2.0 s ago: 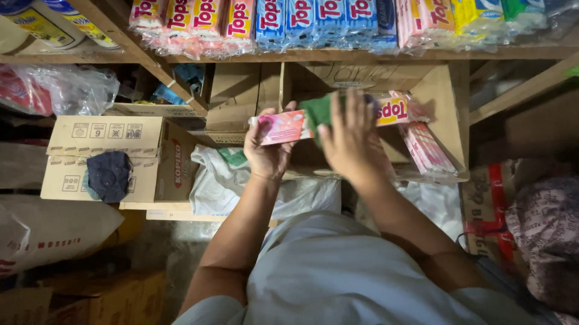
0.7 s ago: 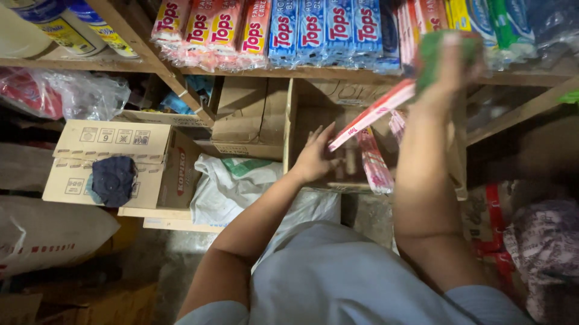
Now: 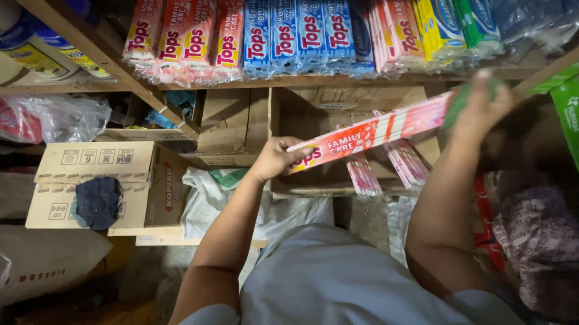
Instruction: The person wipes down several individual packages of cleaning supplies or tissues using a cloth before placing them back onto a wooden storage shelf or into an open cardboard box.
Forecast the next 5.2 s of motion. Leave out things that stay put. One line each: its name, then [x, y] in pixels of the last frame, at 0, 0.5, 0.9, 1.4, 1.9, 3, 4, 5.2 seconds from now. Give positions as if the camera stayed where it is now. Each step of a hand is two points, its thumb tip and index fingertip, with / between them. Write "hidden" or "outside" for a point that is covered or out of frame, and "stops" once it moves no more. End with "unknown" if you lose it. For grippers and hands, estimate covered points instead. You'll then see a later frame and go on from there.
green and orange cloth rag: [469, 99] [354, 128] [258, 152] [239, 102] [242, 93] [339, 111] [444, 115] [301, 144]
long pink Tops bar pack: [371, 133] [315, 78] [247, 50] [220, 23] [223, 8] [227, 29] stops
long pink Tops bar pack: [360, 170] [360, 170] [360, 170] [360, 170] [360, 170] hidden [362, 156] [326, 136]
left hand: [310, 153]/[307, 154] [259, 138]/[270, 142] [230, 106]/[244, 114] [219, 83]/[210, 69] [220, 65]/[212, 63] [310, 115]/[306, 107] [369, 162]/[366, 154] [288, 141]/[306, 131]
right hand: [478, 77]/[475, 93] [361, 102]/[352, 108] [240, 123]/[241, 102] [220, 76]/[235, 41] [228, 64]/[238, 41] [371, 101]/[341, 93] [470, 99]/[452, 91] [296, 160]/[298, 128]

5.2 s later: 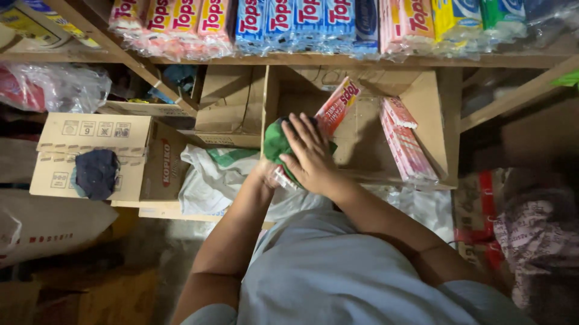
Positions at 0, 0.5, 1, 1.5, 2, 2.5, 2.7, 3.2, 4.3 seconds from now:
green and orange cloth rag: [288, 140] [340, 94] [381, 95] [406, 95] [367, 87] [278, 113] [341, 98] [375, 107] [364, 89]
long pink Tops bar pack: [318, 131] [308, 144] [310, 124] [326, 114] [311, 117] [312, 121] [304, 119] [309, 124] [309, 125]
left hand: [278, 134]/[298, 124] [287, 153]/[305, 146] [247, 113]/[284, 121] [245, 122]/[264, 110] [272, 135]/[271, 122] [273, 141]/[271, 131] [267, 141]/[266, 129] [264, 153]/[241, 104] [249, 132]/[266, 114]
right hand: [282, 156]/[285, 123] [335, 100]/[345, 78] [385, 75]/[381, 77] [424, 81]/[408, 77] [376, 84]/[377, 75] [281, 123]/[277, 104] [342, 98]/[347, 91] [375, 99]/[368, 91] [355, 95]/[369, 71]

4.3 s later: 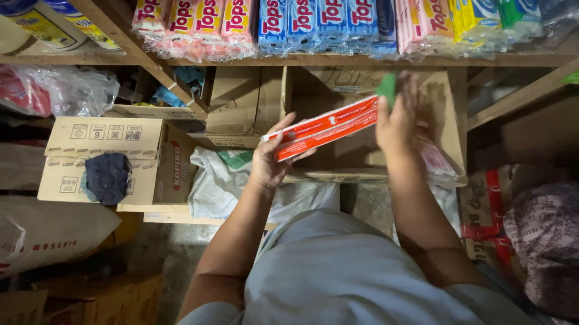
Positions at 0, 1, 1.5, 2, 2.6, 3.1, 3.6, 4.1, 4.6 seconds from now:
green and orange cloth rag: [391, 90] [344, 91] [464, 74] [512, 88] [377, 143] [275, 175] [222, 148] [206, 60] [226, 65]
long pink Tops bar pack: [333, 126] [326, 111] [383, 103] [401, 111] [324, 94] [232, 74] [181, 39] outside outside
left hand: [279, 134]/[292, 115] [302, 125]/[300, 119] [317, 136]/[311, 133] [323, 134]/[332, 123] [249, 144]/[257, 130] [209, 153]/[216, 128] [173, 109]/[182, 90] [175, 28]/[174, 18] [183, 35]/[176, 24]
right hand: [382, 96]/[396, 73] [339, 100]/[339, 89] [451, 66]/[463, 40] [504, 77]/[516, 70] [374, 115]/[367, 112] [250, 171]/[247, 163] [199, 124]/[200, 113] [194, 25]/[193, 26] [201, 26]/[204, 3]

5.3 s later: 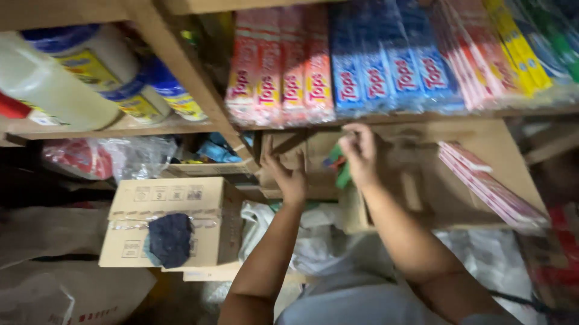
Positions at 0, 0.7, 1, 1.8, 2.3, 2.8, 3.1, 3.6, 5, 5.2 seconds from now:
green and orange cloth rag: [340, 164] [560, 187] [567, 197] [516, 190] [521, 193] [512, 184] [426, 228] [398, 202] [495, 144] [516, 138]
long pink Tops bar pack: [489, 188] [489, 188] [489, 188] [487, 204] [469, 198] [429, 198] [405, 191] [400, 193] [437, 187] [435, 187]
short pink Tops bar pack: [468, 157] [468, 157] [468, 157] [488, 164] [487, 167] [480, 165] [474, 170] stops
left hand: [298, 149]/[270, 137] [464, 210]/[445, 188] [514, 222]/[492, 214] [488, 197]/[504, 201] [476, 204]/[479, 199] [423, 204]/[431, 195] [383, 206]/[396, 206] [373, 205]/[383, 205] [379, 214]/[392, 200] [385, 224]/[382, 190]
right hand: [339, 143]/[344, 129] outside/[571, 162] [575, 194]/[575, 171] [509, 201]/[512, 179] [520, 211]/[517, 181] [519, 193]/[516, 178] [442, 239]/[434, 218] [400, 225]/[399, 187] [531, 138]/[508, 137] [541, 131]/[529, 144]

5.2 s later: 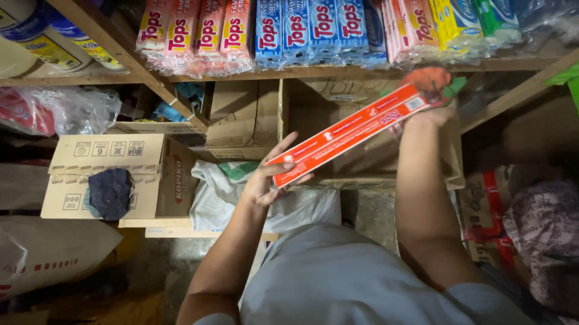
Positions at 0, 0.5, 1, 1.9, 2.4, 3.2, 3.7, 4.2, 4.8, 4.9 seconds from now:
green and orange cloth rag: [432, 85] [393, 85] [343, 114] [341, 108] [447, 95] [426, 136] [375, 157] [294, 161] [245, 168] [242, 159]
long pink Tops bar pack: [351, 134] [336, 128] [334, 126] [333, 131] [384, 116] [337, 130] [294, 124] [272, 132] [224, 90] [221, 85]
left hand: [289, 165]/[295, 135] [275, 155]/[288, 136] [276, 152]/[290, 133] [304, 138]/[300, 131] [329, 140]/[341, 140] [313, 132]/[316, 114] [258, 128]/[260, 111] [244, 191]/[243, 163] [214, 165]/[218, 144] [216, 160]/[218, 141]
right hand: [455, 77]/[442, 90] [388, 94]/[404, 69] [327, 136]/[341, 103] [330, 122]/[330, 92] [474, 92]/[461, 69] [424, 116]/[428, 120] [371, 126]/[349, 137] [287, 126]/[283, 116] [222, 152]/[224, 124] [219, 148]/[221, 112]

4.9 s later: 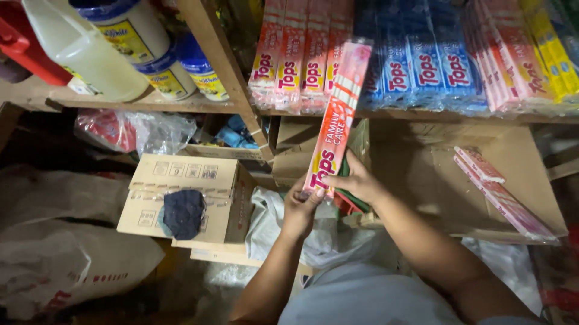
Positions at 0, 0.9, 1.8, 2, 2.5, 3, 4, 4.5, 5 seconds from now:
green and orange cloth rag: [347, 191] [329, 111] [310, 113] [310, 111] [310, 121] [311, 116] [297, 117] [302, 114] [302, 107]
long pink Tops bar pack: [339, 119] [310, 44] [305, 45] stops
left hand: [323, 189]/[320, 170] [313, 93]/[311, 101] [295, 97]/[296, 102] [293, 100]/[295, 103] [293, 103]/[292, 108] [294, 100]/[292, 103] [280, 100]/[280, 99] [284, 95]/[282, 94] [276, 71]/[278, 82]
right hand: [326, 178]/[329, 143] [318, 98]/[324, 72] [308, 98]/[303, 94] [310, 97]/[305, 93] [307, 108]/[306, 110] [308, 102]/[305, 100] [290, 103]/[286, 100] [296, 100]/[295, 102] [296, 92]/[292, 89]

